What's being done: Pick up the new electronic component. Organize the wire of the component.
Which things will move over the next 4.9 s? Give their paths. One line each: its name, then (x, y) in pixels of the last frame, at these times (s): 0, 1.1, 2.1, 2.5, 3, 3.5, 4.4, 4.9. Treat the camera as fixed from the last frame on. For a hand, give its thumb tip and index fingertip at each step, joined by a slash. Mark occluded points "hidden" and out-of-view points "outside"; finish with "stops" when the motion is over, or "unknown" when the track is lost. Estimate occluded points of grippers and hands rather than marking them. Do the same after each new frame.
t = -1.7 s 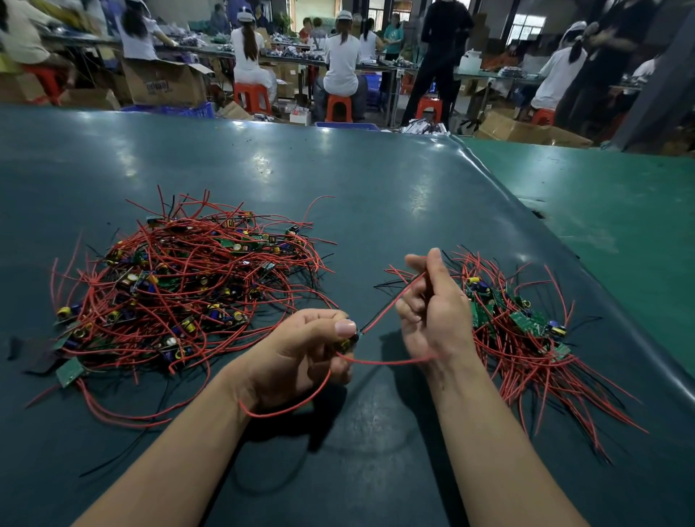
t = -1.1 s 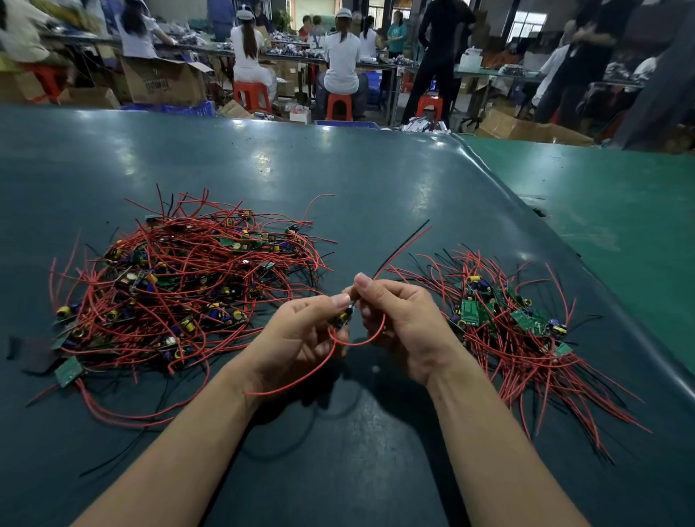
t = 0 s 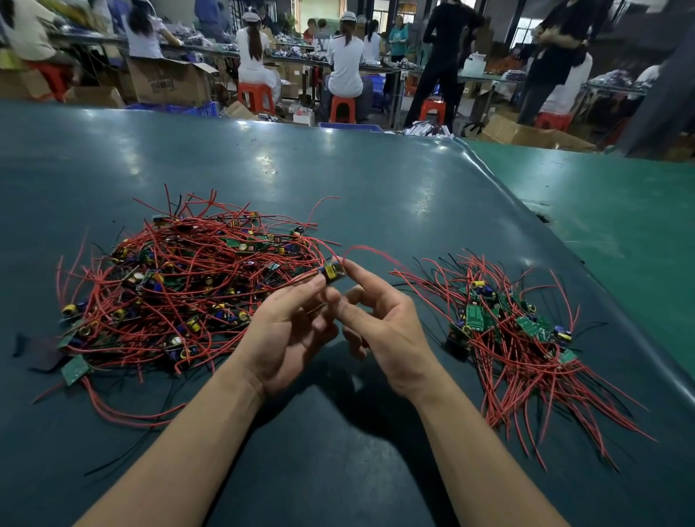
small circuit board with red and black wires: (332, 271) (350, 292) (368, 315) (355, 309) (349, 300) (357, 314) (336, 295) (495, 299)
left hand: (328, 282)/(339, 275) (357, 303)/(339, 302) (372, 319)/(353, 327) (354, 312)/(336, 322) (353, 302)/(333, 318) (358, 312)/(334, 331) (321, 269)/(313, 300) (275, 287)/(253, 263)
right hand: (323, 306)/(330, 262) (354, 282)/(346, 289) (416, 265)/(414, 278) (415, 259)/(402, 261) (408, 254)/(387, 267) (413, 263)/(401, 268) (322, 297)/(323, 308) (444, 274)/(417, 290)

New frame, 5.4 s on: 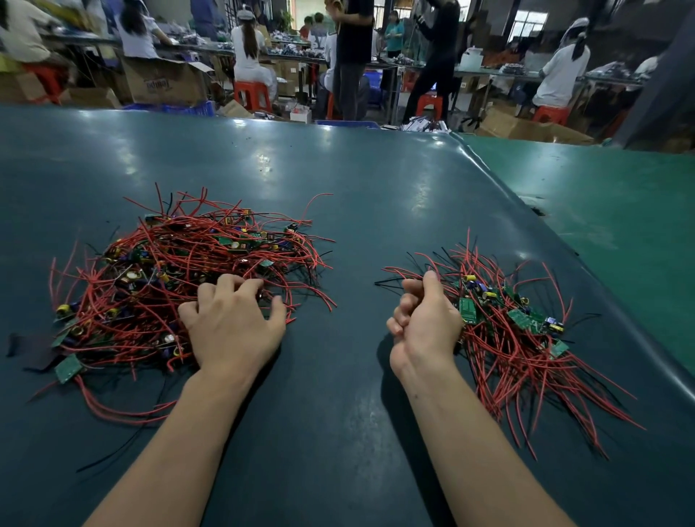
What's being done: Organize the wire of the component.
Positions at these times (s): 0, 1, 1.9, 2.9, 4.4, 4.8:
small circuit board with red and black wires: hidden hidden (342, 285) (338, 297) (335, 305) (337, 307)
left hand: (274, 294)/(259, 283) (345, 305)/(355, 289) (327, 279)/(327, 280) (355, 297)/(347, 295) (353, 304)/(343, 308) (354, 307)/(344, 311)
right hand: (426, 272)/(405, 285) (326, 312)/(315, 301) (351, 281)/(354, 266) (404, 256)/(393, 271) (406, 264)/(393, 271) (426, 265)/(408, 272)

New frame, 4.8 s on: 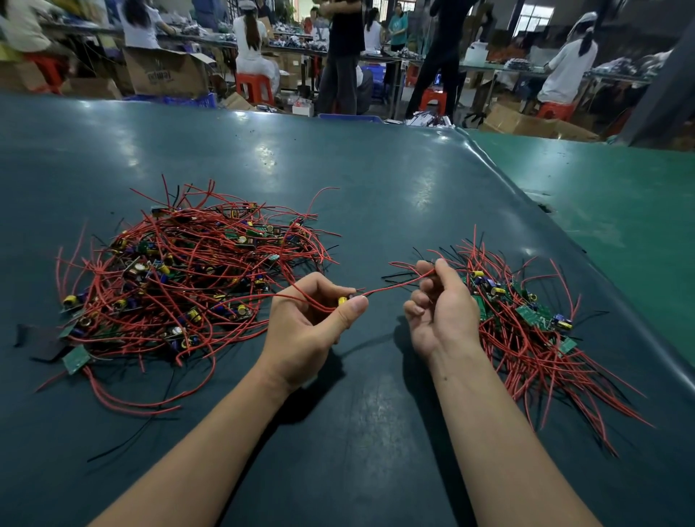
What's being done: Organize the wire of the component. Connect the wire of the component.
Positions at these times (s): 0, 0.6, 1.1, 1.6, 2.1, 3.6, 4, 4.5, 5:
small circuit board with red and black wires: (345, 301) (339, 308) (340, 301) (329, 289) (318, 277) (328, 292) (339, 299) (400, 241) (532, 292)
left hand: (363, 301)/(353, 304) (364, 302)/(354, 303) (358, 298)/(355, 293) (349, 283)/(341, 284) (311, 257)/(317, 273) (333, 266)/(322, 313) (334, 270)/(318, 321) (306, 255)/(293, 304) (253, 284)/(237, 278)
right hand: (434, 259)/(416, 266) (418, 267)/(405, 276) (414, 264)/(400, 275) (350, 277)/(344, 271) (422, 249)/(408, 260) (409, 244)/(389, 268) (326, 309)/(328, 326) (384, 248)/(389, 255) (429, 259)/(407, 265)

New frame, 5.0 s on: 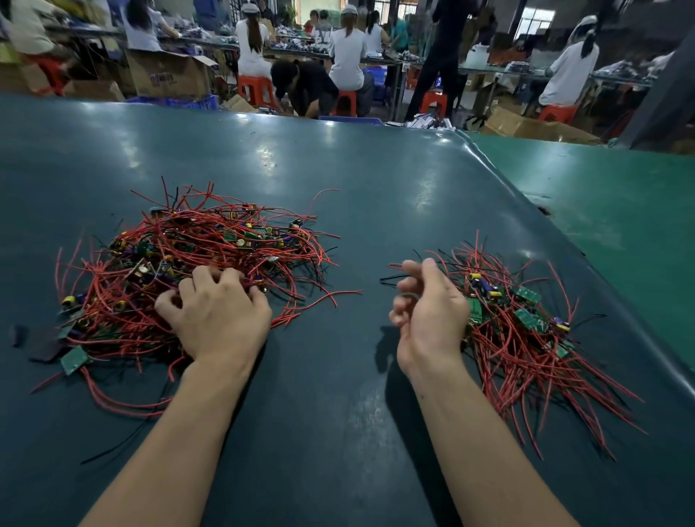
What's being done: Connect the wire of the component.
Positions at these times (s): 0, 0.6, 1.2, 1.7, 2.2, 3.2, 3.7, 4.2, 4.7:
small circuit board with red and black wires: hidden (312, 273) (336, 279) (332, 277) (293, 264) (340, 279) (329, 275) (322, 274) (310, 270)
left hand: (250, 286)/(235, 280) (302, 268)/(296, 249) (361, 300)/(351, 337) (332, 274)/(336, 280) (276, 256)/(319, 272) (340, 276)/(352, 306) (320, 268)/(326, 287) (327, 277)/(332, 287) (320, 276)/(310, 282)
right hand: (426, 262)/(404, 268) (311, 308)/(315, 282) (391, 252)/(368, 263) (363, 260)/(349, 269) (338, 280)/(340, 280) (342, 294)/(340, 269) (350, 273)/(336, 268) (337, 287)/(340, 282) (416, 253)/(406, 258)

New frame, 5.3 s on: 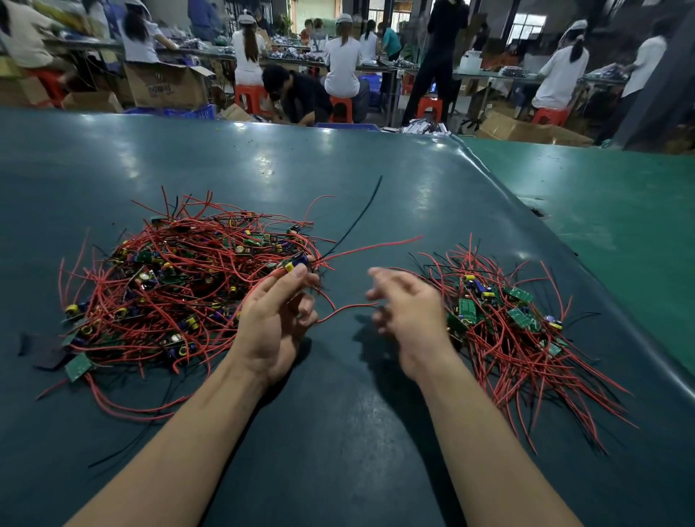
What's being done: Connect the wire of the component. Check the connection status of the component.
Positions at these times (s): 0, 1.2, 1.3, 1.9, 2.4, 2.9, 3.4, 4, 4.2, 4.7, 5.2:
small circuit board with red and black wires: (296, 264) (319, 287) (330, 300) (340, 319) (348, 287) (363, 298) (360, 304) (364, 325) (362, 319) (360, 316) (354, 305)
left hand: (306, 272)/(307, 274) (322, 295)/(339, 297) (333, 310)/(332, 320) (360, 328)/(366, 342) (359, 304)/(335, 308) (357, 303)/(353, 315) (360, 313)/(338, 326) (362, 330)/(331, 333) (362, 327)/(331, 332) (359, 322)/(328, 328) (356, 315)/(322, 322)
right hand: (377, 273)/(369, 275) (346, 267)/(320, 294) (335, 285)/(316, 308) (331, 301)/(322, 308) (356, 278)/(345, 291) (357, 278)/(357, 279) (374, 264)/(366, 275) (403, 260)/(395, 268) (403, 259)/(396, 267) (400, 258)/(390, 268) (378, 261)/(371, 267)

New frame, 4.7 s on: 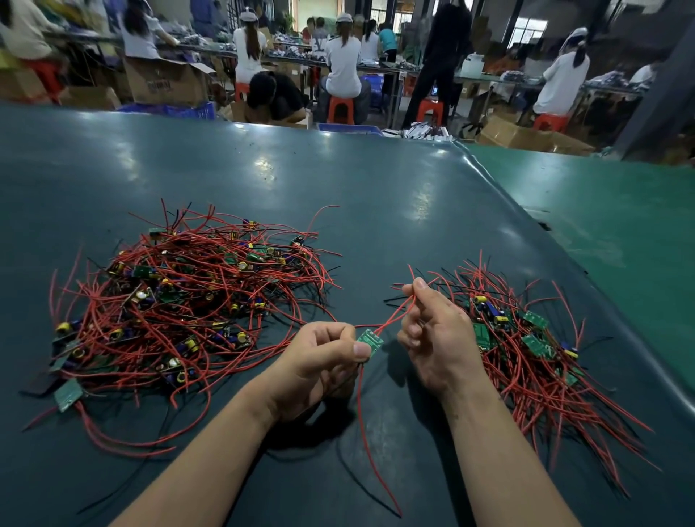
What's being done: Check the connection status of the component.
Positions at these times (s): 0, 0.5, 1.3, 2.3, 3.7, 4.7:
small circuit board with red and black wires: (369, 342) (364, 332) (361, 301) (536, 329) stops
left hand: (371, 353)/(337, 358) (368, 345)/(330, 350) (347, 303)/(321, 337) (257, 297)/(243, 299) (361, 314)/(362, 312) (361, 314)/(329, 333)
right hand: (411, 280)/(400, 290) (389, 284)/(382, 291) (362, 302)/(365, 302) (372, 304)/(368, 311) (348, 310)/(351, 323) (400, 283)/(393, 297)

